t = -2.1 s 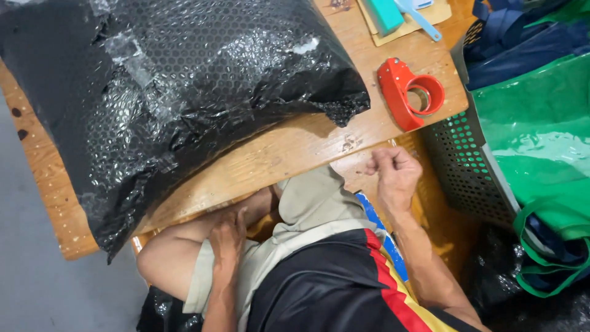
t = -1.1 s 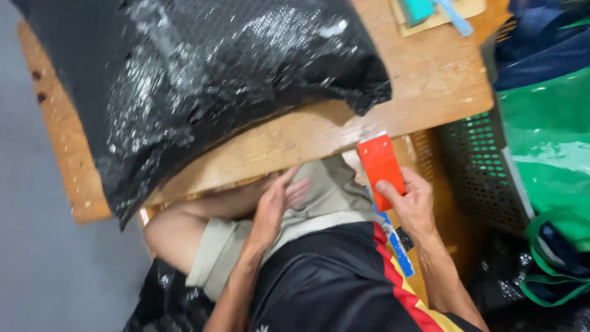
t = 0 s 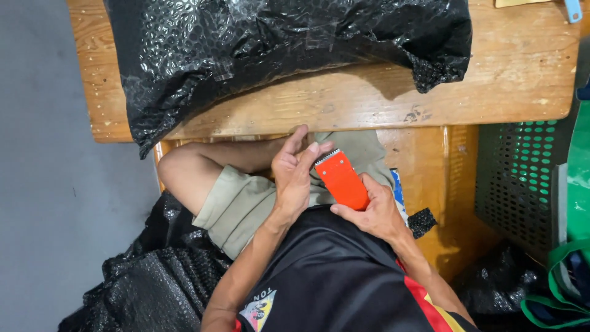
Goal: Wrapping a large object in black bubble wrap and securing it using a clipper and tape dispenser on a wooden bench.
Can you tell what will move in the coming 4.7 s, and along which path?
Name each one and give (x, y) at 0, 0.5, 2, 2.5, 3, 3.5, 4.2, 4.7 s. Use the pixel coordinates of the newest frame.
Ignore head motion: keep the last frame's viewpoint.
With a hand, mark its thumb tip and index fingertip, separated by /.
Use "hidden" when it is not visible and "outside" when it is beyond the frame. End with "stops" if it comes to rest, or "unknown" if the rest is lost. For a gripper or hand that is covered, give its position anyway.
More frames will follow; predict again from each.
black bubble-wrapped package: (277, 32) (277, 32) (277, 32) (277, 32) outside outside outside outside
red tape dispenser: (342, 181) (344, 177) (533, 67) stops
clear tape strip: hidden hidden (366, 138) (386, 146) (469, 114) (456, 96) (456, 49) hidden
left hand: (315, 147)/(304, 126) (323, 152)/(303, 120) (281, 174)/(343, 107) (372, 217)/(358, 114) (427, 74)/(444, 70) (449, 63)/(447, 62) (459, 68)/(442, 70) (472, 32)/(453, 34)
right hand: (334, 210)/(350, 194) (333, 205)/(350, 190) (423, 122)/(427, 113) (382, 149)/(392, 146) (449, 108)/(513, 106) (439, 90)/(505, 86) (430, 78)/(479, 55) (452, 55)/(542, 40)

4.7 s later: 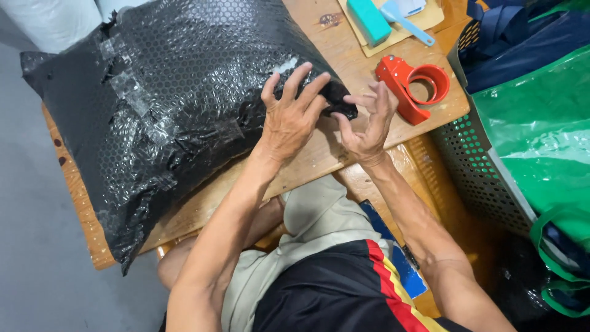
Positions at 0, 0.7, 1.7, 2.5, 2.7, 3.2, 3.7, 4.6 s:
black bubble-wrapped package: (189, 100) (187, 96) (189, 94) (186, 98) (184, 96) (175, 96) (182, 94) (190, 91)
left hand: (329, 98)/(320, 103) (334, 106)/(331, 83) (329, 104)/(330, 90) (331, 92)/(325, 88) (353, 138)/(348, 118) (354, 133)/(340, 103) (325, 85)/(321, 90) (335, 90)/(323, 96)
right hand: (335, 112)/(385, 83) (335, 106)/(390, 73) (339, 95)/(381, 38) (325, 96)/(363, 53) (327, 97)/(370, 50) (361, 78)/(366, 60) (356, 97)/(382, 65) (340, 104)/(372, 83)

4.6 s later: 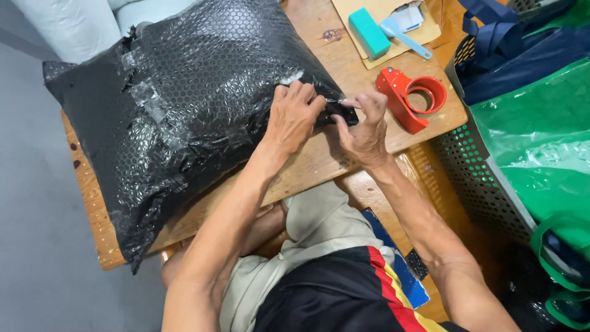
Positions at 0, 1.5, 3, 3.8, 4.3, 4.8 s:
clear tape strip: (345, 104) (339, 120) hidden hidden (337, 98) (330, 104)
left hand: (328, 100)/(318, 105) (317, 102)/(315, 96) (325, 98)/(327, 99) (327, 100)/(332, 89) (322, 99)/(328, 86) (318, 101)/(326, 77)
right hand: (334, 113)/(361, 92) (346, 111)/(350, 72) (339, 95)/(346, 97) (332, 105)/(339, 93) (332, 96)/(346, 84) (340, 94)/(353, 74)

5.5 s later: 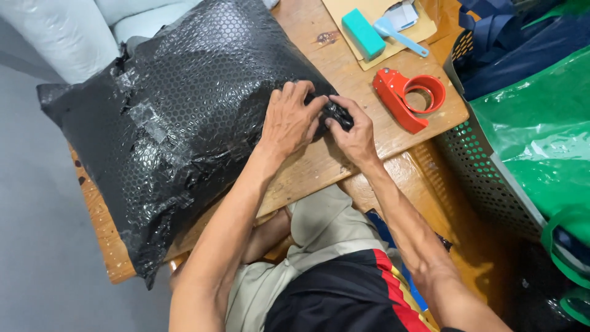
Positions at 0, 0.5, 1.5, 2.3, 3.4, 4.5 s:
black bubble-wrapped package: (192, 116) (188, 112) (187, 125) (183, 123) (188, 123) (177, 161)
red tape dispenser: (407, 98) (407, 98) (407, 98) (407, 98) (407, 98) (370, 194)
left hand: (317, 112)/(323, 98) (266, 119)/(265, 106) (284, 109)/(280, 91) (286, 105)/(282, 100) (289, 99)/(277, 105) (273, 204)/(282, 179)
right hand: (323, 122)/(329, 97) (318, 133)/(333, 104) (294, 107)/(289, 92) (296, 101)/(299, 103) (326, 96)/(327, 89) (375, 209)/(374, 205)

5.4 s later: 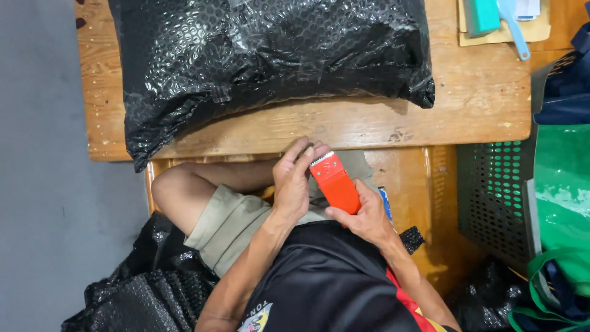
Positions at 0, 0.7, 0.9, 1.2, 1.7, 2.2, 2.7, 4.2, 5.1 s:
black bubble-wrapped package: (269, 46) (269, 46) (269, 46) (269, 46) (269, 46) (269, 46) (269, 46) (287, 10) (283, 6)
red tape dispenser: (336, 184) (338, 185) (346, 191) (361, 178) (507, 102) stops
clear tape strip: hidden hidden hidden hidden (364, 147) (366, 151) (387, 147) (391, 69) (388, 71)
left hand: (312, 150)/(306, 137) (315, 154)/(305, 128) (352, 180)/(335, 141) (384, 206)/(386, 196) (305, 184)/(345, 120) (310, 194)/(345, 121) (397, 202)/(383, 125) (384, 64)/(337, 1) (379, 64)/(344, 0)
right hand: (328, 212)/(342, 198) (329, 214)/(344, 202) (331, 211)/(341, 204) (366, 198)/(363, 204) (473, 116)/(506, 114) (380, 157)/(383, 134) (397, 156)/(416, 143) (399, 60)/(485, 14) (395, 76)/(468, 16)

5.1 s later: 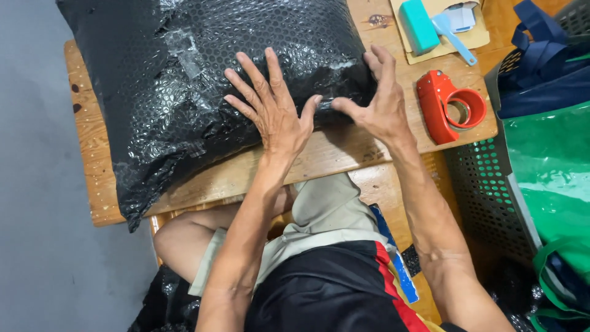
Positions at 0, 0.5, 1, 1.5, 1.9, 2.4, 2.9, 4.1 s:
black bubble-wrapped package: (214, 74) (216, 69) (214, 77) (212, 82) (215, 85) (211, 82) (210, 79) (195, 98)
left hand: (320, 97)/(269, 56) (314, 106)/(274, 56) (319, 98)/(271, 63) (223, 128)/(166, 108) (214, 138)/(168, 121) (170, 212)/(140, 203) (192, 215)/(187, 212) (156, 226)/(156, 219)
right hand: (332, 106)/(376, 47) (327, 103)/(368, 50) (336, 83)/(357, 51) (305, 91)/(343, 51) (238, 151)/(228, 121) (233, 154)/(224, 126) (235, 160)/(237, 143) (172, 217)/(174, 212)

